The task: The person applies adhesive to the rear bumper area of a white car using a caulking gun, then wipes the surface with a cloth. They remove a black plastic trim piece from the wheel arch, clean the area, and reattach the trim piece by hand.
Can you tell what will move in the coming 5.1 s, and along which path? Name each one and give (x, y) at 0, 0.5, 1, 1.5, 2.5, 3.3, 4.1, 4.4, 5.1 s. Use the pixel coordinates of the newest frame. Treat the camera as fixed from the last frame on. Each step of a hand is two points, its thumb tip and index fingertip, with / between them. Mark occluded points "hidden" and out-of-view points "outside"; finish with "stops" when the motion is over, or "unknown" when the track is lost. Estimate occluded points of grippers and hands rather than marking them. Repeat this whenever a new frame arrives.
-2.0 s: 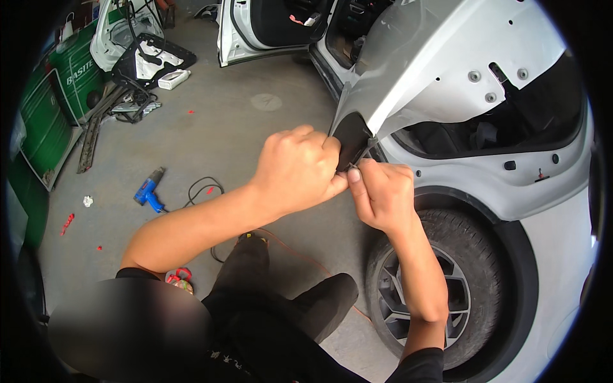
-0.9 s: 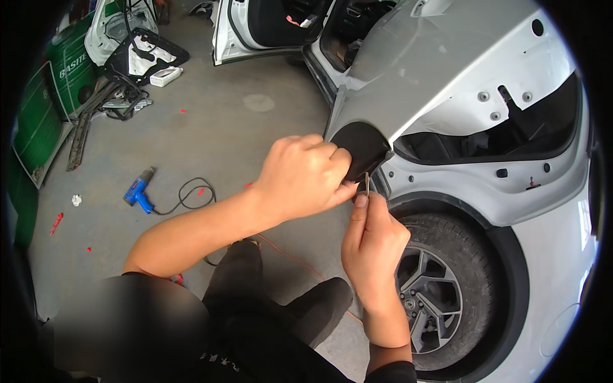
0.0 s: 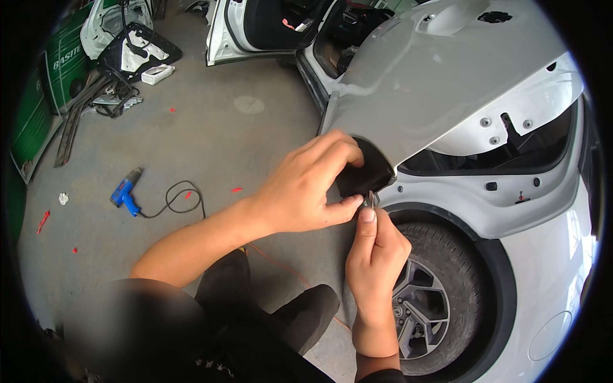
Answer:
white rear car door: (450, 81) (457, 80) (447, 80) (465, 73) (473, 83) (469, 75) (461, 70) (454, 75) (440, 83)
black plastic wheel arch trim piece: (366, 168) (364, 163) (350, 157) (363, 157) (364, 161) (364, 158) (356, 152) (350, 149) (342, 148)
small metal pry tool: (371, 201) (371, 202) (378, 201) (377, 195) (382, 177) hidden (406, 186) (410, 195) (392, 209)
left hand: (350, 196)/(354, 164) (357, 194)/(364, 167) (353, 199)/(367, 173) (361, 194)/(368, 165) (359, 189)/(347, 178) (367, 185)/(353, 177) (364, 182)/(347, 185) (372, 187)/(351, 187) (375, 195)/(354, 189)
right hand: (367, 211)/(363, 219) (366, 213)/(352, 237) (375, 204)/(376, 231) (371, 196)/(385, 212) (390, 208)/(391, 186) (410, 234)/(412, 210) (367, 182)/(390, 197) (372, 181)/(390, 201) (390, 218)/(381, 247)

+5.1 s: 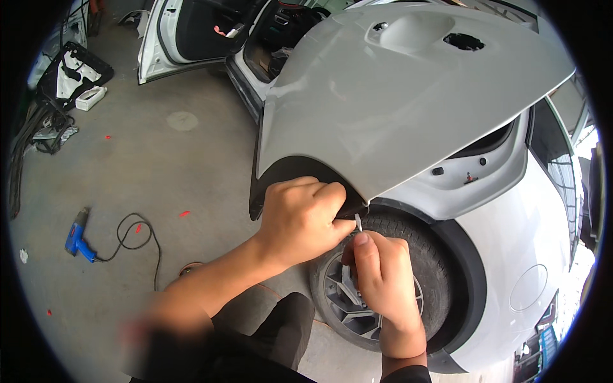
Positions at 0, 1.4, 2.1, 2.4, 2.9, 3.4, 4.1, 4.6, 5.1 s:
white rear car door: (397, 101) (410, 108) (407, 108) (409, 114) (392, 132) (390, 135) (388, 139) (389, 146) (390, 146)
black plastic wheel arch trim piece: (302, 174) (329, 183) (327, 198) stops
small metal pry tool: (359, 225) (347, 214) (339, 211) (337, 213) (339, 208) (334, 206) (336, 205) (343, 210) (342, 208)
left hand: (340, 214)/(322, 215) (331, 206)/(321, 208) (324, 205)/(317, 208) (325, 203)/(321, 206) (331, 200)/(319, 202) (332, 192)/(309, 207) (331, 192)/(311, 200) stops
right hand: (360, 235)/(355, 260) (347, 224)/(363, 233) (344, 218)/(362, 229) (342, 224)/(356, 237) (344, 221)/(356, 233) (331, 218)/(346, 227) (333, 219)/(345, 237) (336, 229)/(344, 246) (338, 222)/(339, 240)

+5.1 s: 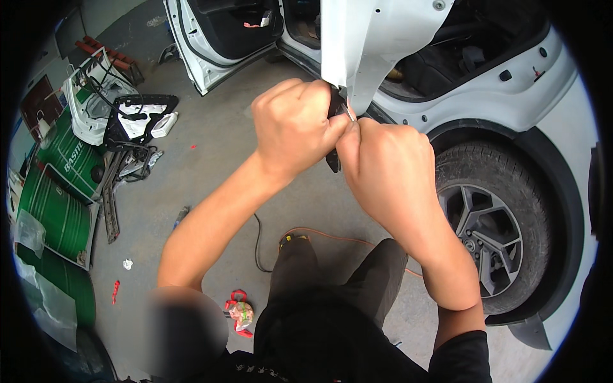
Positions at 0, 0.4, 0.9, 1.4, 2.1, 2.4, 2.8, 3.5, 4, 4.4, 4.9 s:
white rear car door: (372, 34) (361, 33) (354, 39) (353, 40) (341, 39) (333, 39) (343, 44) (357, 31) outside (396, 1) (398, 6)
black plastic wheel arch trim piece: (335, 110) (332, 112) (328, 112) (327, 111) (316, 114) (316, 109) (317, 108) (323, 118) (330, 102) (327, 103) (358, 107)
small metal pry tool: (351, 114) (344, 109) (341, 110) (339, 109) (331, 108) (334, 111) (339, 115) (354, 119) hidden hidden hidden
left hand: (341, 103)/(310, 115) (335, 109)/(317, 110) (337, 106)/(311, 115) (337, 106)/(310, 118) (324, 110)/(309, 115) (324, 111)/(308, 117) (333, 110)/(311, 116) (331, 114)/(311, 117) (347, 149)/(331, 109) (348, 143)/(339, 111) (306, 76)/(297, 49)
right hand: (349, 129)/(365, 152) (346, 119)/(370, 138) (352, 121)/(369, 135) (349, 119)/(369, 136) (350, 119)/(373, 124) (352, 111)/(383, 114) (354, 125)/(380, 138) (342, 124)/(368, 125) (329, 130)/(358, 127) (348, 111)/(353, 101) (340, 129)/(356, 121)

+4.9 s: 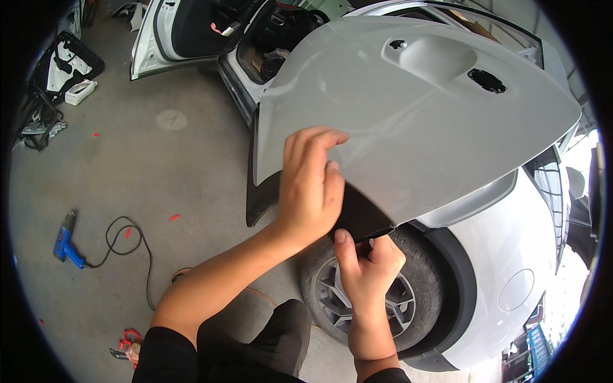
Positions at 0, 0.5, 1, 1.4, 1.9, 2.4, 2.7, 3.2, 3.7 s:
white rear car door: (402, 120) (417, 132) (411, 145) (419, 148) stops
black plastic wheel arch trim piece: (345, 206) (359, 222) (382, 208) (400, 205) stops
small metal pry tool: hidden hidden hidden (327, 325) (296, 332) (282, 331) (288, 333) (283, 331) (313, 329)
left hand: (326, 167)/(341, 141) (352, 183)/(367, 155) (408, 206)/(414, 193) (414, 225)/(411, 224) (425, 220)/(416, 220) (423, 219)/(414, 218) (417, 226)/(424, 218) (410, 236)/(429, 225) (302, 264)/(307, 247)
right hand: (338, 230)/(353, 227) (351, 239)/(364, 232) (359, 292)/(359, 303) (324, 322)/(324, 333) (292, 332)/(290, 340) (281, 331)/(280, 338) (288, 331)/(286, 339) (284, 331)/(283, 337) (316, 324)/(304, 335)

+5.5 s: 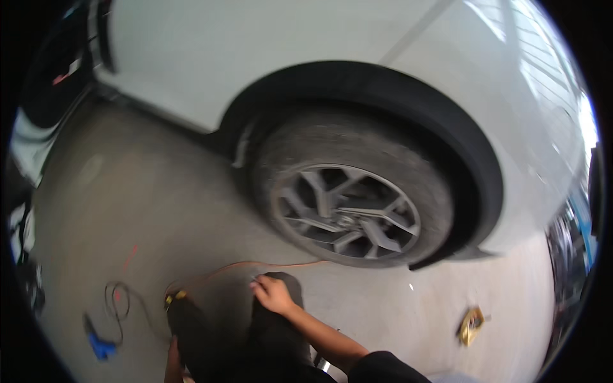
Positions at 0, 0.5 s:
left hand: (176, 337)/(186, 335) (206, 350)/(172, 340)
right hand: (252, 283)/(259, 286) (277, 307)/(277, 307)

